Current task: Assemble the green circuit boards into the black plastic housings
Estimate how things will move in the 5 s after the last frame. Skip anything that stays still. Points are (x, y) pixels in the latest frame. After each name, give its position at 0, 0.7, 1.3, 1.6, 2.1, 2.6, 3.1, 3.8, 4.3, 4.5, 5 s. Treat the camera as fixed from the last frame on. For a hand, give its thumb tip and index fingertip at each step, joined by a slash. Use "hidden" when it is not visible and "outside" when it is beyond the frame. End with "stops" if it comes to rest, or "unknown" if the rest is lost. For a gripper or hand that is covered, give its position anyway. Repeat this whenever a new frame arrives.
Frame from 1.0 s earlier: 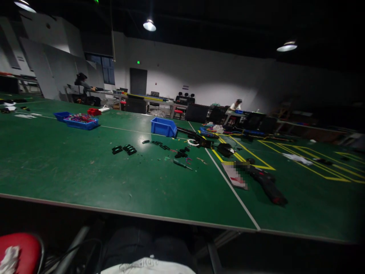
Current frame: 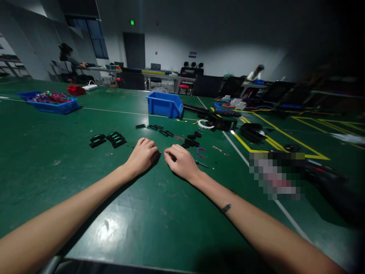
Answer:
black plastic housing: hidden hidden hidden hidden hidden (177, 152) (170, 170) hidden hidden hidden hidden
left hand: (159, 153)/(158, 154) (151, 145)/(152, 147) (160, 151)/(164, 152) (159, 151)/(162, 152) (159, 151)/(162, 151) (157, 148)/(161, 149) (157, 149)/(160, 151) (164, 155)/(167, 156) stops
right hand: (167, 154)/(164, 156) (185, 147)/(181, 143) (191, 150)/(184, 145) (193, 150)/(186, 145) (193, 149)/(187, 143) (179, 153)/(173, 148) (164, 171)/(159, 165) (169, 161)/(165, 158) stops

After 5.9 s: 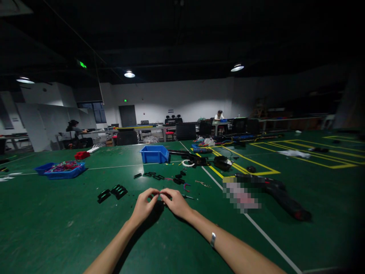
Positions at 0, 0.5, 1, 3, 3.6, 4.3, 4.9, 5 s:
left hand: (158, 195)/(161, 194) (159, 196)/(162, 196) (158, 197)/(161, 196) (219, 262)/(223, 247) (204, 252)/(207, 224) (182, 204)/(187, 197) (183, 222)/(185, 201) (176, 219)/(180, 202)
right hand: (162, 195)/(159, 195) (162, 196)/(160, 197) (161, 196)/(160, 196) (124, 204)/(125, 210) (138, 206)/(137, 208) (166, 188)/(166, 182) (160, 184)/(161, 185) (165, 181)/(165, 187)

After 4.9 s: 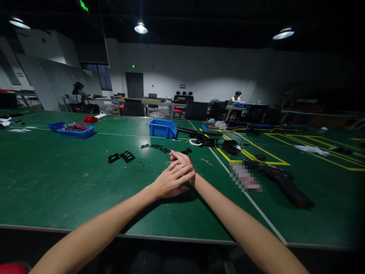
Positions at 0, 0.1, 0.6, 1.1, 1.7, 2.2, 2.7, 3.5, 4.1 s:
small green circuit board: hidden hidden (170, 165) (172, 164) (173, 166) (169, 173) (171, 174) stops
black plastic housing: hidden hidden (166, 174) (164, 165) stops
left hand: (188, 190)/(194, 174) (183, 187)/(189, 174) (168, 180)/(166, 172) (164, 167)/(163, 167) (162, 171)/(165, 168) (167, 174)/(169, 174) (167, 179)/(170, 173) (167, 178)/(167, 177) (167, 177)/(168, 177)
right hand: (170, 155)/(170, 157) (175, 154)/(173, 159) (171, 163)/(170, 168) (172, 164)/(173, 167) (172, 166)/(174, 168) (170, 173)/(170, 178) (168, 176)/(173, 182) (169, 178)/(172, 180) (169, 179)/(172, 181)

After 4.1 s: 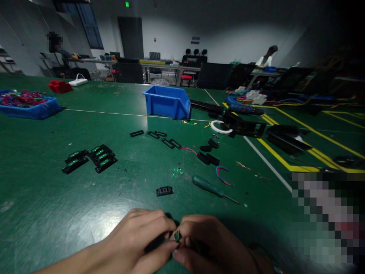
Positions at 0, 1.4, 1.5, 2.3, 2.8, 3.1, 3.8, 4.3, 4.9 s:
small green circuit board: (177, 237) (173, 228) (173, 230) (175, 238) stops
left hand: (172, 243)/(175, 243) (167, 231)/(177, 228) (167, 233)/(178, 229) (175, 258)/(185, 254) (171, 248)/(182, 247) (171, 245)/(178, 246) (170, 244)/(177, 243) (167, 243)/(174, 244) (165, 244)/(172, 248)
right hand: (179, 260)/(187, 261) (185, 244)/(174, 222) (185, 250)/(173, 226) (176, 266)/(180, 253) (178, 255)/(177, 247) (180, 252)/(177, 247) (183, 246)/(182, 247) (184, 246)/(180, 243) (183, 245)/(183, 251)

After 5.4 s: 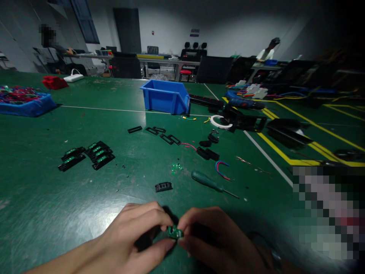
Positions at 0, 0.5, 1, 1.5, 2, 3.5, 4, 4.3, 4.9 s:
small green circuit board: (175, 232) (175, 233) (176, 232) (176, 233) (174, 230) (177, 235) (174, 233) (173, 224) (164, 200)
left hand: (167, 236)/(174, 231) (166, 238)/(172, 236) (167, 236)/(169, 238) (166, 237)/(166, 243) (164, 234)/(166, 243) (167, 248)/(167, 251) (170, 238)/(171, 242) (168, 230)/(171, 230) (156, 208)/(162, 201)
right hand: (180, 243)/(180, 241) (181, 241)/(180, 240) (182, 243)/(179, 240) (181, 242)/(178, 238) (182, 235)/(180, 241) (180, 243)/(179, 242) (184, 235)/(179, 224) (184, 222)/(180, 214) (167, 202)/(168, 203)

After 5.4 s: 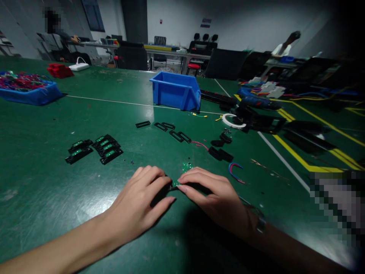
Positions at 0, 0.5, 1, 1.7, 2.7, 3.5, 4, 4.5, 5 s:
small green circuit board: (175, 184) (183, 180) (184, 182) (179, 195) (177, 199) (177, 199) stops
black plastic housing: (176, 189) (177, 193) (177, 193) (178, 197) hidden hidden hidden hidden (178, 192)
left hand: (172, 199)/(174, 186) (169, 197)/(174, 194) (171, 198)/(175, 192) (173, 201)/(175, 204) (176, 202)/(175, 207) (176, 203)/(175, 207) (176, 203)/(175, 204) (175, 208)/(179, 202) (172, 204)/(179, 203)
right hand: (182, 186)/(179, 187) (186, 179)/(184, 182) (187, 179)/(186, 183) (182, 189)/(184, 200) (182, 194)/(186, 208) (181, 193)/(185, 206) (181, 193)/(182, 206) (181, 193)/(183, 207) (184, 196)/(183, 207)

